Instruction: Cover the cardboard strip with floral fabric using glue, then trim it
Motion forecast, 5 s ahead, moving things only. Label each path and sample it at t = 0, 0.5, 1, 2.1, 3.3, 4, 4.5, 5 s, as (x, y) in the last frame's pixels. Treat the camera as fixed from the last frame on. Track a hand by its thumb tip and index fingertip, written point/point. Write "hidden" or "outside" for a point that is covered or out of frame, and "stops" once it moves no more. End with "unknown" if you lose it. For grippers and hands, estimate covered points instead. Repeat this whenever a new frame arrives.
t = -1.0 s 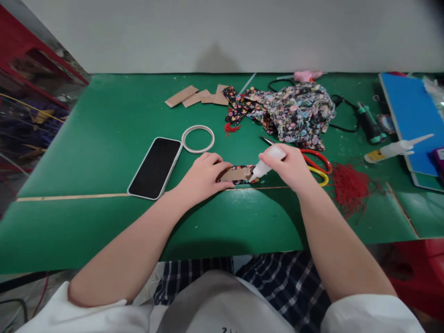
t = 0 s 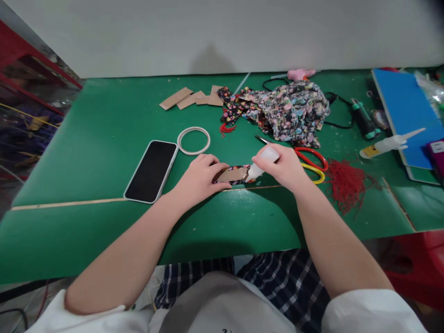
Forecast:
small white glue bottle: (263, 161) (264, 157) (265, 154) (264, 156) (250, 147) (253, 154) (255, 163) (258, 160)
right hand: (252, 159)/(259, 162) (252, 157)/(258, 158) (252, 155)/(258, 153) (252, 156)/(257, 156) (236, 144)/(253, 149) (239, 155)/(252, 158) (240, 163)/(252, 164) (243, 160)/(255, 162)

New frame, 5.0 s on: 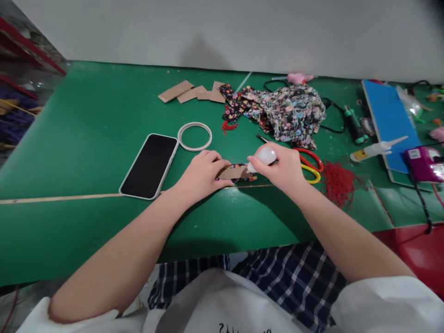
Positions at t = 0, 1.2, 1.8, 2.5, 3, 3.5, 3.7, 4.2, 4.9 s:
cardboard strip with floral fabric: (234, 172) (233, 172) (234, 171) (233, 169) (237, 184) (247, 191) (246, 193) (243, 199) (235, 212)
small white glue bottle: (262, 158) (257, 160) (314, 134) (280, 143) (268, 153) stops
left hand: (232, 185)/(230, 165) (232, 184)/(230, 165) (231, 182)/(229, 164) (242, 172)/(235, 162) (251, 181)/(236, 154) (258, 193)/(243, 164) (258, 192)/(244, 163) (260, 194)/(249, 167) (255, 204)/(262, 175)
right hand: (248, 158)/(259, 160) (241, 160)/(253, 162) (322, 131)/(311, 132) (271, 154)/(278, 142) (260, 163)/(270, 143) (265, 174)/(258, 160) (263, 174)/(260, 154) (265, 183)/(260, 160) (274, 190)/(262, 188)

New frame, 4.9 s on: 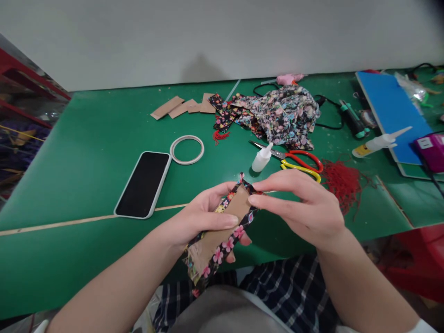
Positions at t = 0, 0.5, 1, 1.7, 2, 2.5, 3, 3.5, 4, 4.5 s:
cardboard strip with floral fabric: (222, 231) (226, 211) (239, 209) (237, 209) (239, 212) (232, 219) (229, 222) (234, 217) (233, 227) (229, 236)
left hand: (241, 222)/(250, 186) (240, 206)/(236, 176) (245, 215)/(249, 189) (244, 213)/(247, 187) (250, 214)/(248, 185) (247, 218)/(247, 185) (247, 220)/(247, 187) (247, 217)/(250, 188) (248, 227)/(257, 192) (248, 234)/(258, 201)
right hand: (264, 202)/(249, 203) (279, 189)/(279, 162) (247, 194)/(246, 178) (250, 192)/(242, 187) (273, 186)/(259, 166) (266, 202)/(243, 183) (256, 212)/(241, 191) (276, 200)/(260, 181) (260, 208)/(241, 186) (252, 233)/(242, 197)

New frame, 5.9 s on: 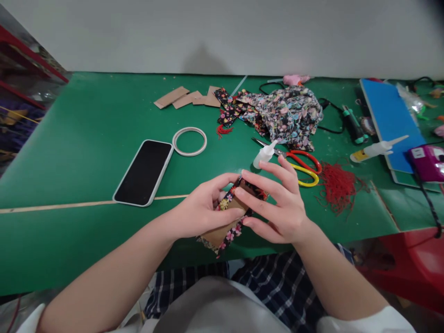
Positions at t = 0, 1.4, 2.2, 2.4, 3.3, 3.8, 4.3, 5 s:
cardboard strip with floral fabric: (230, 216) (227, 202) (219, 198) (219, 191) (227, 193) (221, 197) (225, 201) (228, 204)
scissors with red and yellow handles: (295, 159) (295, 159) (295, 159) (295, 159) (289, 159) (327, 173) (323, 257) (307, 253)
left hand: (247, 211)/(251, 183) (235, 173)/(241, 176) (229, 164)/(232, 173) (222, 159)/(227, 165) (232, 180)/(229, 168) (236, 183)/(228, 153) (241, 198)/(235, 152) (242, 209)/(240, 156)
right hand: (243, 220)/(236, 195) (242, 196)/(231, 192) (219, 247)/(219, 250) (245, 203)/(251, 220) (293, 168)/(296, 161) (322, 180)/(317, 173) (355, 278)/(295, 245) (354, 281)/(284, 251)

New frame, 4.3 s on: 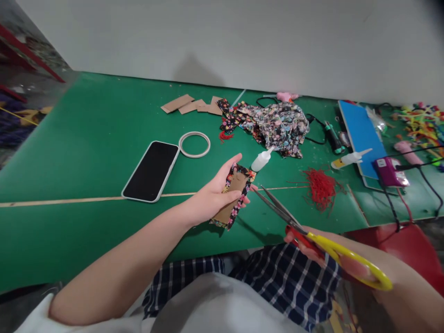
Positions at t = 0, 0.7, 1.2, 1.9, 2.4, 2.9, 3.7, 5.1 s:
cardboard strip with floral fabric: (232, 196) (234, 198) (235, 198) (228, 186) (228, 184) (230, 180) (240, 193) (238, 196)
scissors with red and yellow handles: (310, 239) (298, 234) (295, 230) (292, 198) (290, 190) (295, 190) stops
left hand: (246, 192)/(240, 156) (247, 201)/(244, 158) (247, 202)/(244, 159) (243, 187)/(232, 148) (241, 185)/(230, 146) (236, 176)/(228, 145) (219, 167)/(222, 162) (231, 173)/(230, 175)
right hand: (333, 253)/(288, 236) (332, 251)/(279, 239) (307, 240)/(280, 241) (290, 209)/(290, 198) (288, 196)/(286, 188) (233, 188)/(236, 200) (247, 185)/(255, 196) (244, 150)/(256, 160)

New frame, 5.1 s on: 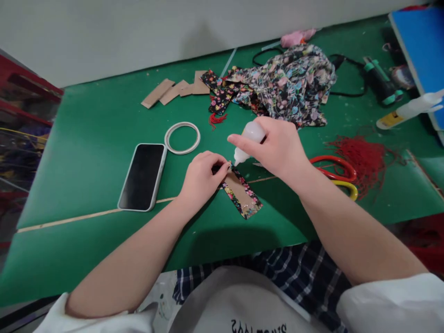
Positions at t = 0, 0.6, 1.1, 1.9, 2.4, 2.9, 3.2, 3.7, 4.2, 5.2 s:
cardboard strip with floral fabric: (239, 191) (239, 191) (240, 191) (240, 191) (240, 191) (240, 191) (239, 191) (239, 194) (239, 193) (243, 210)
small white glue bottle: (248, 142) (237, 148) (237, 147) (236, 148) (237, 149) (240, 145) (254, 132) (266, 125) (261, 138) (233, 187)
left hand: (227, 165)/(226, 168) (223, 165)/(225, 169) (223, 165)/(225, 169) (223, 165)/(225, 170) (223, 166)/(225, 169) (225, 165)/(225, 170) (228, 164)/(227, 168) (231, 174)/(234, 167) (224, 178)/(234, 164) (221, 175)/(236, 166)
right hand: (228, 135)/(252, 144) (217, 148)/(241, 149) (218, 150)/(244, 151) (216, 149)/(242, 151) (217, 148)/(244, 152) (222, 149)/(230, 145) (241, 123)/(244, 130) (258, 112)/(255, 121) (245, 124)/(247, 139) (231, 188)/(241, 184)

